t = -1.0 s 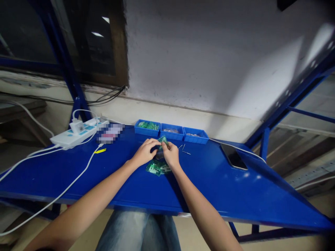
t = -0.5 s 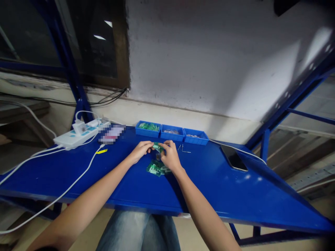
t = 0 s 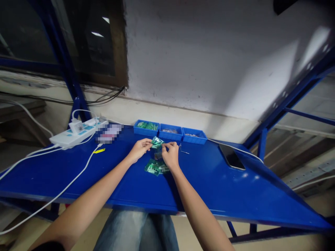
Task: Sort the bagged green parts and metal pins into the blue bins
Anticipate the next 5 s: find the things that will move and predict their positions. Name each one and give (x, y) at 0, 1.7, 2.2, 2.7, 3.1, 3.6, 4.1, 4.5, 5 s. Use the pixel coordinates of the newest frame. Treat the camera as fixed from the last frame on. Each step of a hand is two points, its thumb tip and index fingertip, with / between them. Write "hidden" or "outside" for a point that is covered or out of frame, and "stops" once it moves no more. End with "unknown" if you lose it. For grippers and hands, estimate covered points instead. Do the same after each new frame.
small bag of green parts: (157, 143) (157, 149) (156, 150) (151, 142) (156, 143) (149, 141) (157, 140) (146, 139) (149, 120)
left hand: (153, 145)/(153, 143) (153, 147)/(153, 147) (153, 148)/(153, 147) (149, 144)/(151, 143) (150, 146)/(154, 147) (149, 142)/(148, 141) (153, 142)/(155, 145) (144, 136)/(143, 135) (149, 125)/(149, 119)

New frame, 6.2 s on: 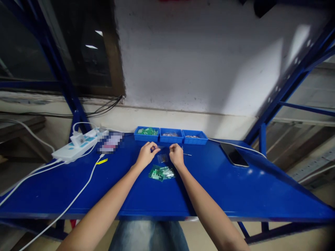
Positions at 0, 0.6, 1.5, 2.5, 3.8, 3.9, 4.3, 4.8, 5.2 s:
right hand: (171, 148)/(169, 147) (163, 148)/(162, 143) (163, 144)/(162, 152) (164, 151)/(160, 149) (164, 150)/(160, 150) (162, 148)/(159, 151) (165, 144)/(162, 150) (163, 152)/(159, 145) (166, 143)/(162, 151)

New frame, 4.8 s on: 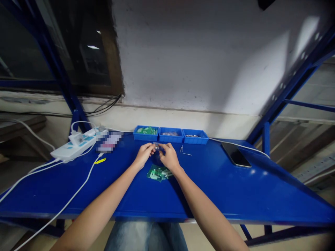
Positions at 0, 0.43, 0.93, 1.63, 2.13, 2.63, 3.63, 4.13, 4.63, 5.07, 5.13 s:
left hand: (156, 144)/(156, 149) (158, 148)/(159, 146) (156, 143)/(160, 149) (163, 150)/(167, 149) unknown
right hand: (161, 152)/(158, 144) (164, 142)/(161, 151) (162, 148)/(160, 147) (166, 145)/(163, 149) (164, 146)/(161, 148) (164, 148)/(162, 147) (162, 146)/(161, 148) (162, 150)/(157, 149) (162, 144)/(160, 152) (162, 146)/(162, 149) (162, 146)/(162, 149)

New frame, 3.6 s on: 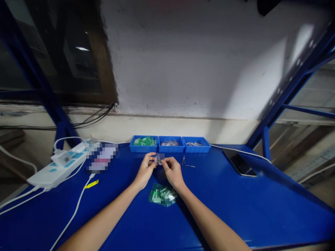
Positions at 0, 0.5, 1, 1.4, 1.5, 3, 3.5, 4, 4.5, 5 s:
clear bag of metal pins: (160, 158) (159, 165) (162, 166) (160, 163) (161, 162) (162, 163) (159, 164) (163, 161) (157, 165) (160, 164)
left hand: (158, 161)/(157, 155) (157, 160)/(156, 160) (160, 166)/(162, 165) (157, 170)/(162, 168) (158, 170)/(163, 168) (157, 168)/(160, 167) (159, 163)/(159, 166) (158, 169)/(162, 168) (154, 158)/(159, 169) (157, 165)/(159, 163)

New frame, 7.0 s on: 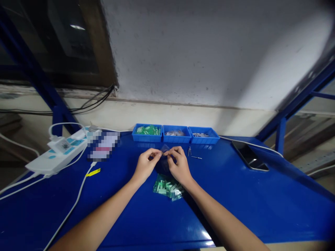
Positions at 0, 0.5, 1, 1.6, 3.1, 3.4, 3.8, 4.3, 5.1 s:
clear bag of metal pins: (164, 150) (163, 152) (134, 123) (143, 113) hidden hidden hidden hidden hidden
clear bag of metal pins: hidden hidden (166, 165) (166, 165) (163, 153) (162, 154) (164, 152) (163, 155) (164, 155)
left hand: (161, 154)/(161, 154) (161, 152)/(165, 155) (134, 126)/(134, 123) (149, 109)/(150, 107) (161, 154)/(160, 156) (159, 154)/(159, 153) (159, 152)/(160, 154) (161, 157)/(162, 156) (160, 154)/(160, 156)
right hand: (169, 155)/(164, 155) (168, 153)/(165, 153) (172, 156)/(165, 151) (174, 151)/(169, 149) (164, 157)/(165, 156) (166, 155)/(165, 157) (170, 152)/(169, 152) (167, 153)/(164, 157) (171, 157)/(165, 156)

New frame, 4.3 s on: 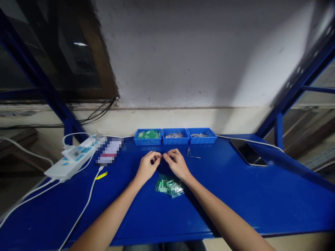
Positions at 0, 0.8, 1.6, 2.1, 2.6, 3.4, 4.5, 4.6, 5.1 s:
right hand: (166, 155)/(163, 158) (170, 158)/(164, 157) (171, 156)/(173, 149) (169, 159)/(163, 160) (168, 151)/(165, 158) (167, 161)/(161, 159) (166, 154)/(164, 158) (166, 152)/(164, 160) (166, 156)/(165, 155)

